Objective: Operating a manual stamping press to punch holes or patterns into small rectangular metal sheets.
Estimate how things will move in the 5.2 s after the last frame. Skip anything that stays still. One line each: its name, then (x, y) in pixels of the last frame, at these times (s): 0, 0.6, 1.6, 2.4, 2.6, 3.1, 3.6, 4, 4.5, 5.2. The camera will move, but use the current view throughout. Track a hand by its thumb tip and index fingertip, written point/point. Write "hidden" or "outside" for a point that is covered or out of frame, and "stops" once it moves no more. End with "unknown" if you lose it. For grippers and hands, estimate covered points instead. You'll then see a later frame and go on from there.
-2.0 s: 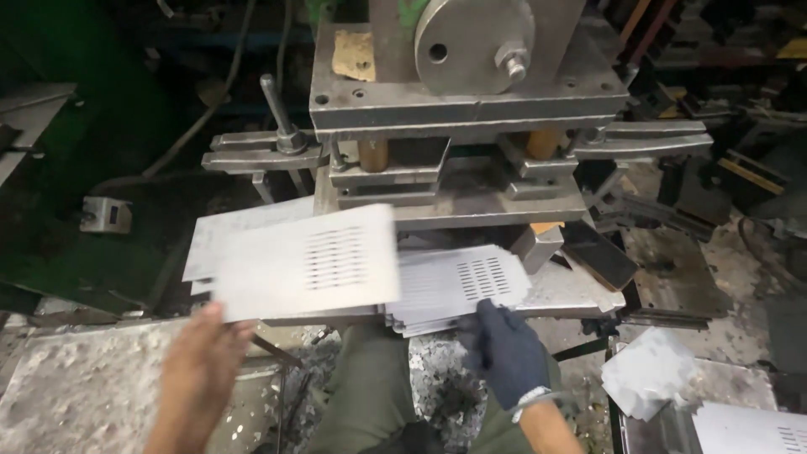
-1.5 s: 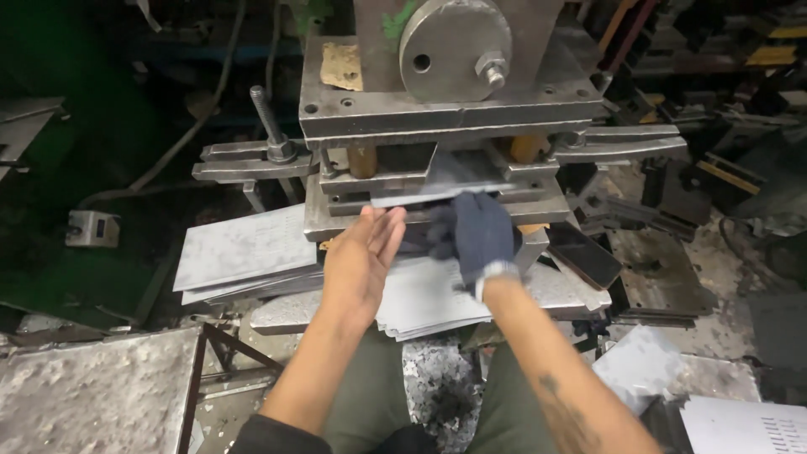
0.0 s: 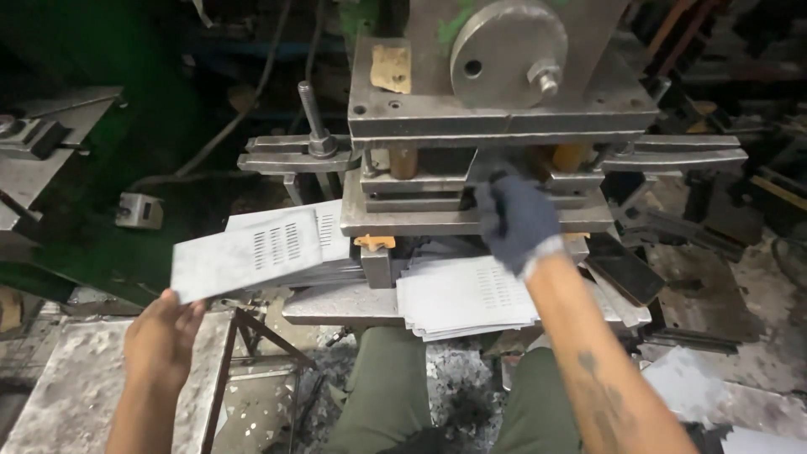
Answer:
slotted metal sheet: (494, 169) (468, 299) (468, 299) (468, 299) (468, 299) hidden hidden hidden hidden hidden
slotted metal sheet: (247, 256) (463, 243) (498, 172) (502, 170) (486, 216) (478, 292) (473, 300) stops
slotted metal sheet: (327, 231) (327, 231) (327, 231) (327, 231) (327, 231) (259, 242) (447, 254) (530, 193) (485, 218) (505, 183)
left hand: (167, 298)/(177, 295) (358, 259)/(373, 258) (209, 246)/(207, 251) (212, 262)/(220, 264) (160, 293)/(176, 291) (186, 285)/(191, 279) (337, 276)/(350, 273) (380, 248)/(397, 241) (298, 350)/(310, 348) (282, 373)/(290, 371)
right hand: (498, 194)/(490, 194) (500, 309)/(489, 327) (491, 187)/(494, 203) (498, 180)/(490, 182) (499, 251)/(497, 262) (510, 324)/(495, 350) (463, 322)/(451, 323) (480, 194)/(463, 204) (509, 223)/(494, 233) (503, 201)/(500, 209)

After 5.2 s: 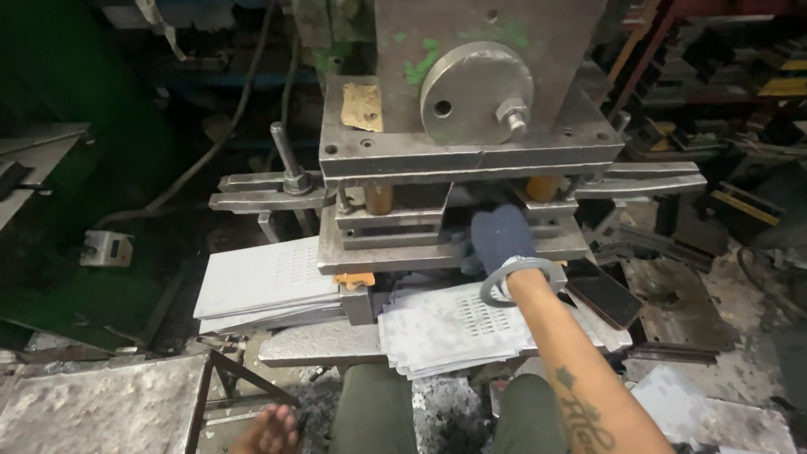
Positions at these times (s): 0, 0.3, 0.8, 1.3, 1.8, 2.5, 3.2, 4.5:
slotted metal sheet: (477, 206) (464, 200) (468, 201) (467, 205) (452, 319) (440, 321) stops
slotted metal sheet: (262, 277) (262, 277) (262, 277) (257, 279) (226, 290) (231, 298) (462, 231) (465, 210)
left hand: (261, 408)/(269, 405) (174, 364)/(177, 364) (188, 300)/(192, 307) (182, 313)/(187, 335) (144, 339)/(166, 342) (150, 360)/(166, 362) (377, 256)/(399, 258) (199, 345)/(211, 344)
right hand: (476, 222)/(474, 230) (461, 224)/(465, 230) (458, 217)/(450, 237) (450, 216)/(462, 226) (487, 341)/(471, 361) (472, 350)/(467, 383) (469, 259)/(455, 254) (460, 212)/(452, 217)

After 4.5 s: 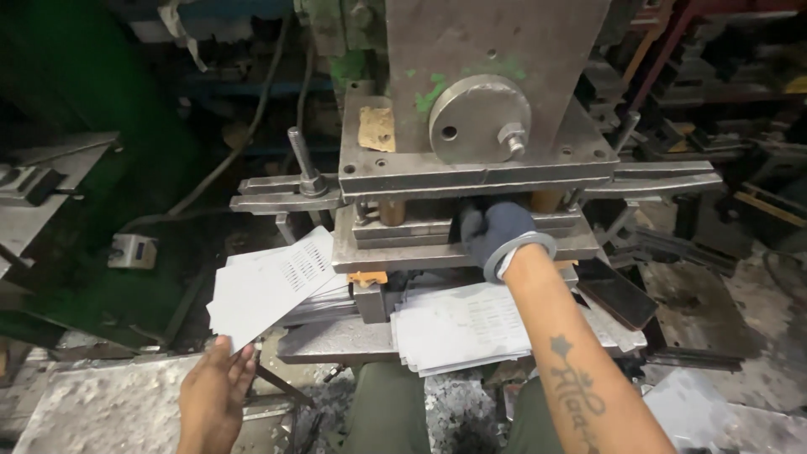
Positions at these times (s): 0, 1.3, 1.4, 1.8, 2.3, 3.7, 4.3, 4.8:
slotted metal sheet: (477, 212) (459, 322) (459, 322) (459, 322) (459, 322) hidden hidden hidden
slotted metal sheet: (275, 288) (477, 198) (474, 202) (477, 198) (478, 199) (457, 327) stops
slotted metal sheet: hidden (275, 280) (275, 280) (275, 280) (268, 285) (459, 259) (484, 199) (476, 208)
left hand: (218, 344)/(229, 343) (384, 271)/(401, 271) (363, 294)/(381, 289) (205, 313)/(194, 319) (198, 336)/(205, 337) (376, 281)/(388, 287) (314, 345)/(329, 343) (200, 336)/(226, 336)
right hand: (472, 213)/(464, 219) (472, 220)/(463, 231) (471, 216)/(474, 222) (473, 211)/(476, 221) (479, 218)/(482, 228) (483, 305)/(473, 323) (486, 219)/(487, 227) (477, 219)/(479, 229)

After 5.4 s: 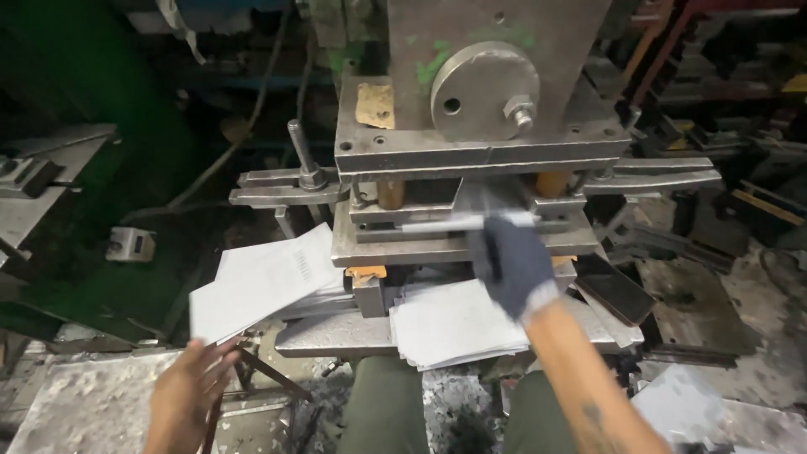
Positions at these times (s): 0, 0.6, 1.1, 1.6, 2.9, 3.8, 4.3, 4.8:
slotted metal sheet: (467, 222) (492, 315) (463, 321) (463, 321) hidden hidden hidden hidden
slotted metal sheet: (262, 291) (383, 288) (481, 195) (484, 196) (469, 325) stops
slotted metal sheet: (246, 257) (246, 257) (246, 257) (246, 257) (415, 282) (490, 198) (474, 207) (483, 195)
left hand: (187, 350)/(202, 347) (281, 316)/(293, 315) (376, 280)/(393, 278) (204, 362)/(236, 356) (318, 315)/(334, 314) (208, 289)/(198, 292) (201, 291)/(202, 297) (200, 300)/(202, 304)
right hand: (488, 224)/(481, 230) (498, 334)/(481, 356) (477, 213)/(478, 218) (479, 211)/(473, 223) (498, 328)/(485, 358) (495, 211)/(489, 224) (466, 220)/(465, 234) (481, 202)/(476, 196)

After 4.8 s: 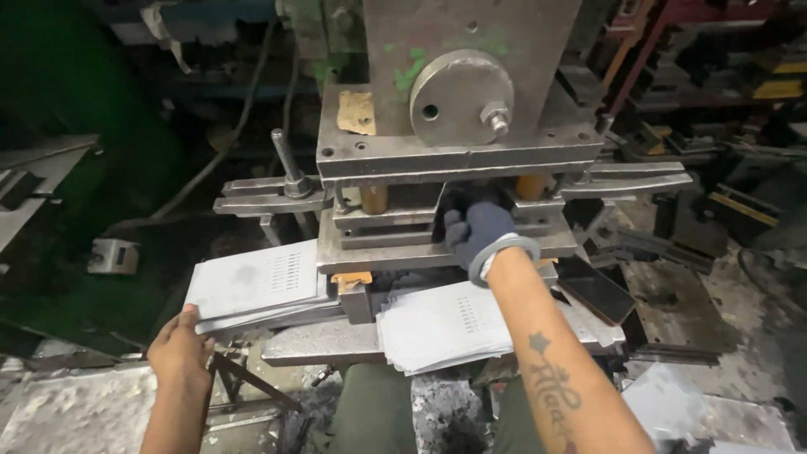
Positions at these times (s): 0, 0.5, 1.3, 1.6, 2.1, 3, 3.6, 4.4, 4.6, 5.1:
slotted metal sheet: (467, 199) (458, 310) (448, 323) (448, 323) (448, 323) hidden hidden hidden hidden hidden
slotted metal sheet: (252, 279) (218, 303) (464, 199) (472, 201) (462, 207) (466, 308) (447, 320) stops
slotted metal sheet: hidden (264, 267) (264, 267) (264, 267) (247, 284) (236, 312) (475, 216) (465, 202) stops
slotted metal sheet: hidden hidden hidden hidden hidden (254, 273) (254, 273) (254, 273) (254, 273) (233, 284)
left hand: (185, 311)/(188, 315) (134, 354)/(147, 349) (349, 290)/(365, 283) (234, 315)/(242, 309) (176, 312)/(182, 316) (150, 369)/(168, 364) (374, 251)/(394, 251) (207, 321)/(212, 318) (183, 309)/(166, 316) (161, 323)/(166, 327)
right hand: (465, 207)/(460, 201) (492, 335)/(477, 360) (456, 217)/(456, 235) (475, 218)/(477, 231) (462, 224)/(467, 232) (498, 336)/(480, 358) (459, 236)/(461, 236) (466, 214)/(472, 225) (466, 216)/(472, 226) (472, 212)/(475, 224)

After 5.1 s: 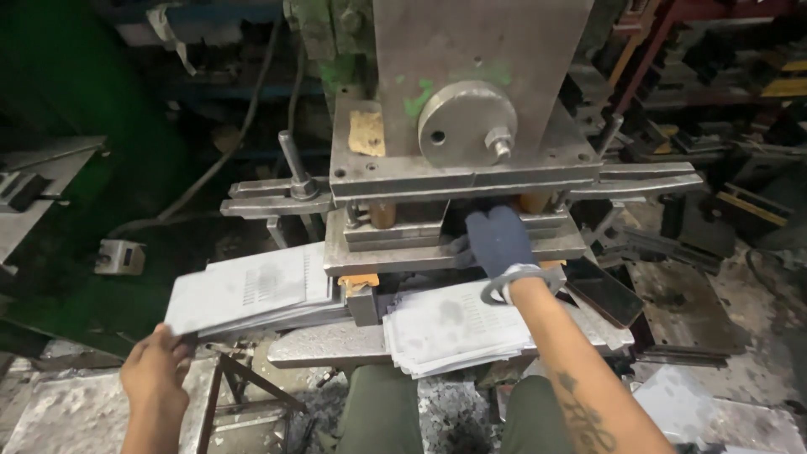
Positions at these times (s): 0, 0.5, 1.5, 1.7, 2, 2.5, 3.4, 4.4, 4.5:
slotted metal sheet: (472, 212) (457, 261) (453, 325) (453, 325) (453, 325) (453, 325) hidden hidden hidden
slotted metal sheet: (237, 293) (204, 325) (464, 203) (472, 204) (471, 204) (463, 218) (495, 322) (455, 324) (455, 324)
slotted metal sheet: hidden (266, 280) (266, 280) (266, 280) (266, 280) (257, 284) (395, 297) (469, 203) (469, 206)
left hand: (164, 328)/(169, 332) (134, 385)/(147, 380) (335, 301)/(351, 295) (291, 333)/(305, 328) (233, 331)/(241, 330) (191, 313)/(194, 321) (286, 319)/(301, 321) (192, 310)/(190, 304) (178, 313)/(162, 315)
right hand: (474, 217)/(478, 229) (486, 279)/(469, 299) (453, 220)/(461, 231) (468, 218)/(476, 231) (463, 220)/(471, 231) (465, 223)/(464, 235) (471, 356)/(470, 369) (465, 218)/(472, 232) (465, 220)/(471, 234)

